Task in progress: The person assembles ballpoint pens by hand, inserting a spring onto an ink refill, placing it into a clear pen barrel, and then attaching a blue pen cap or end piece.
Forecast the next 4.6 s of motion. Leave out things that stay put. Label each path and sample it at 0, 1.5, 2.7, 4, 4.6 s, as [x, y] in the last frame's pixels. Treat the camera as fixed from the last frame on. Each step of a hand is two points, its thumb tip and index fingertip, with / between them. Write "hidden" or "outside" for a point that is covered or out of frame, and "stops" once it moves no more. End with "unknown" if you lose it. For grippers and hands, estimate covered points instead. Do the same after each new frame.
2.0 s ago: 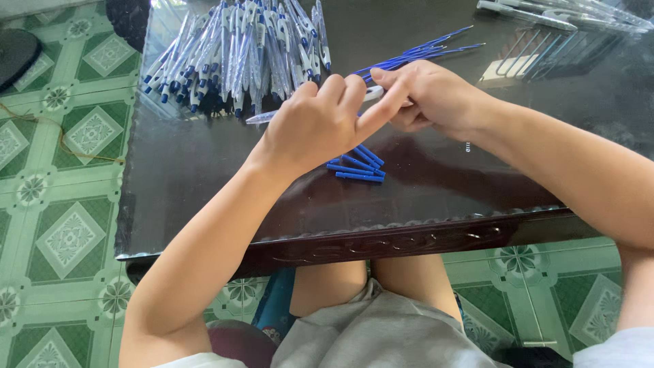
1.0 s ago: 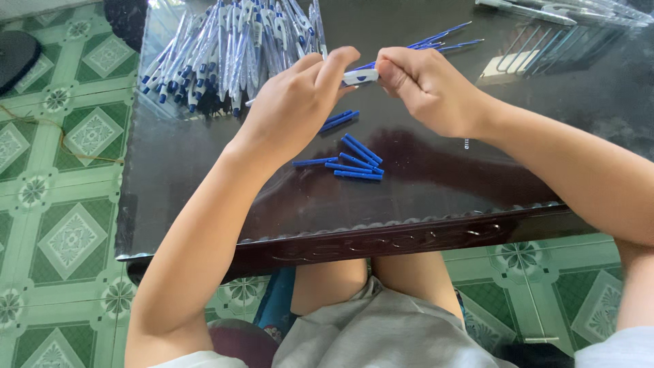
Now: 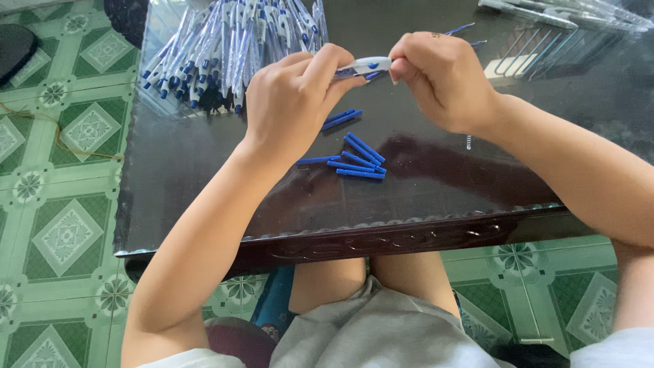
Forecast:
clear pen with blue end: [329, 76] hidden [283, 203] [237, 150] [237, 150]
clear pen barrel: [529, 15] [529, 15] outside [403, 80] [365, 183]
left hand: [361, 74]/[339, 69] [241, 32]/[228, 38] [279, 182]/[255, 206] [357, 48]/[374, 58] [403, 166]/[384, 153]
right hand: [399, 62]/[399, 76] [538, 10]/[544, 11] [505, 12]/[502, 0] [385, 108]/[385, 69] [444, 136]/[454, 136]

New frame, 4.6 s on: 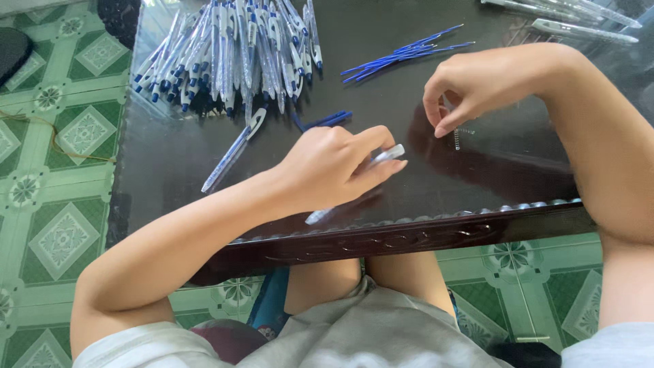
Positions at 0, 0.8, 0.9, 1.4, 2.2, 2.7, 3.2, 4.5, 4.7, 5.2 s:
clear pen barrel: [356, 184] [364, 112] [364, 111] [323, 96] [330, 115] [331, 116] [325, 104] [315, 106] stops
small metal spring: [450, 112] [388, 81] hidden hidden hidden hidden hidden hidden hidden hidden
thin blue ink refill: hidden hidden hidden [400, 60] [417, 12] [404, 40] [386, 53] [364, 55] [373, 62] [368, 58]
blue pen end piece: hidden hidden hidden hidden hidden hidden hidden [392, 25] [425, 6] [413, 12]
left hand: [397, 166]/[378, 153] [383, 125]/[376, 108] [382, 125]/[376, 110] [341, 87]/[351, 81] [363, 97]/[352, 95] [370, 102]/[357, 96] [355, 89]/[370, 67] [350, 83]/[361, 68] [352, 88]/[365, 72] [348, 84]/[362, 68]
right hand: [438, 136]/[448, 135] [395, 62]/[396, 61] [389, 79]/[392, 77] [388, 65]/[384, 58] [419, 0]/[412, 10] [426, 10]/outside [370, 73]/[375, 60] [431, 59]/[391, 53] outside/[425, 1] [422, 12]/[408, 22]

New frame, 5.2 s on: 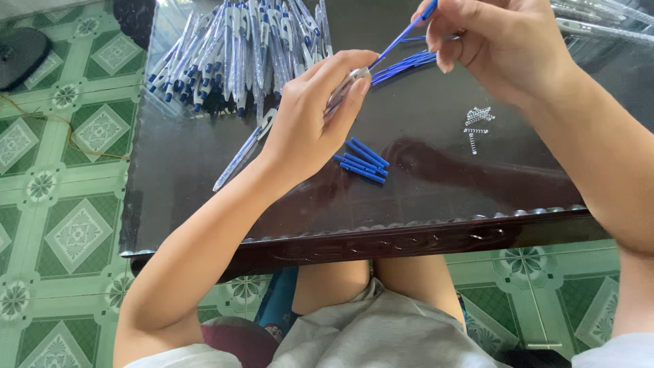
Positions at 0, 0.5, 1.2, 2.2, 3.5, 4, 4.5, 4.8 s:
clear pen barrel: [331, 105] [331, 105] [322, 97] [320, 109] [319, 109] [224, 169] [227, 173] [213, 148]
clear pen barrel: [607, 32] [607, 32] [607, 32] [607, 32] [607, 32] [577, 37] [559, 40] [551, 41]
blue pen end piece: [430, 8] [426, 11] [392, 51] hidden hidden hidden hidden hidden
left hand: [363, 81]/[377, 65] [362, 80]/[376, 65] [353, 77]/[366, 51] [341, 93]/[395, 71] [365, 104]/[390, 52] [247, 108]/[223, 116] [256, 126]/[222, 129] [272, 46]/[234, 76]
right hand: [440, 8]/[425, 19] [436, 7]/[430, 17] [410, 47]/[409, 42] [382, 85]/[398, 117] [383, 81]/[406, 116] [534, 13]/[539, 33] [546, 39]/[546, 23] [505, 27]/[501, 26]

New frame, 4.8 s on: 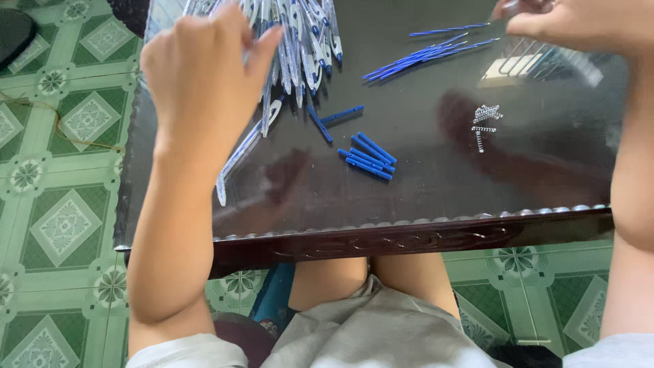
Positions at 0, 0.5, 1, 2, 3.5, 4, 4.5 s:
clear pen barrel: [557, 43] [391, 122] [356, 120] [352, 122] [360, 100] [358, 102] [353, 96]
small metal spring: hidden hidden [481, 115] [438, 59] hidden hidden hidden
thin blue ink refill: [450, 30] [450, 30] [450, 30] [450, 30] [450, 30] [446, 30] [468, 7]
left hand: [278, 37]/[237, 66] [410, 134]/[393, 132] [381, 123]/[386, 122] [372, 125]/[364, 115] [375, 107]/[358, 101] [372, 107]/[355, 103] [368, 99]/[355, 98]
right hand: [513, 27]/[509, 26] [413, 106]/[409, 76] [480, 109]/[487, 115] [452, 61]/[442, 68] [448, 28]/[442, 19] [469, 35]/[443, 24] outside

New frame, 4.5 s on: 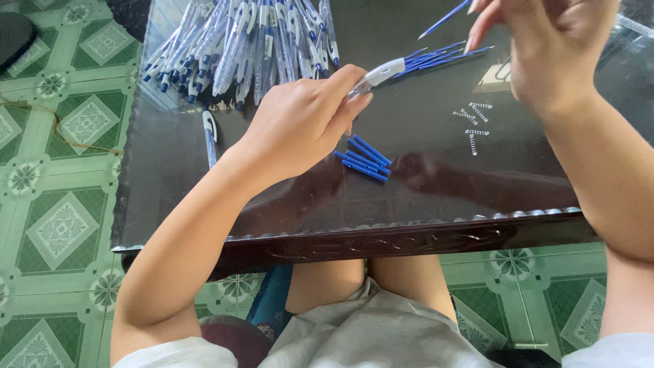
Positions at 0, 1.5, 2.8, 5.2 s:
clear pen barrel: [347, 96] [327, 89] [320, 103] hidden
thin blue ink refill: hidden [386, 38] [384, 60] hidden
blue pen end piece: hidden [352, 118] [417, 32] hidden
left hand: [362, 100]/[349, 99] [353, 69]/[371, 61] [355, 79]/[370, 68] [357, 84]/[329, 77]
right hand: outside [376, 110]/[357, 112] [435, 17]/[443, 19] unknown

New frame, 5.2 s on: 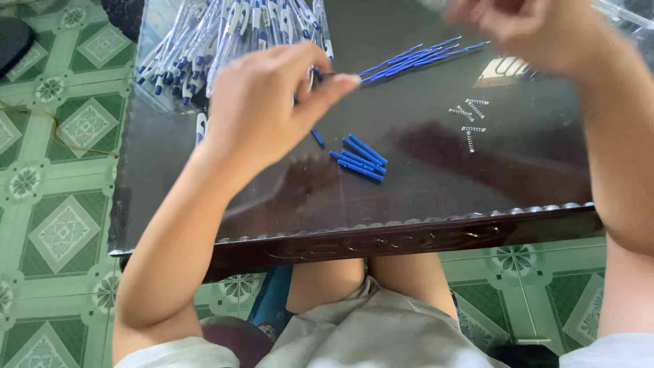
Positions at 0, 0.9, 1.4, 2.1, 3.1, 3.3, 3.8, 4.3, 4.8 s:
clear pen barrel: hidden [311, 140] [342, 128] [342, 128] [339, 111] [339, 112] [346, 116] [340, 115] [302, 124]
small metal spring: [470, 141] [469, 139] [390, 94] [384, 107] hidden hidden hidden hidden hidden
thin blue ink refill: hidden hidden hidden hidden [415, 63] [415, 63] [438, 36] [430, 47] [348, 36]
left hand: [351, 82]/[323, 76] [362, 89]/[349, 128] [376, 126]/[339, 128] [376, 123]/[363, 107] [368, 104]/[330, 116] [368, 106]/[327, 118] [379, 115]/[348, 114] [376, 110]/[370, 85] [342, 65]/[347, 65]

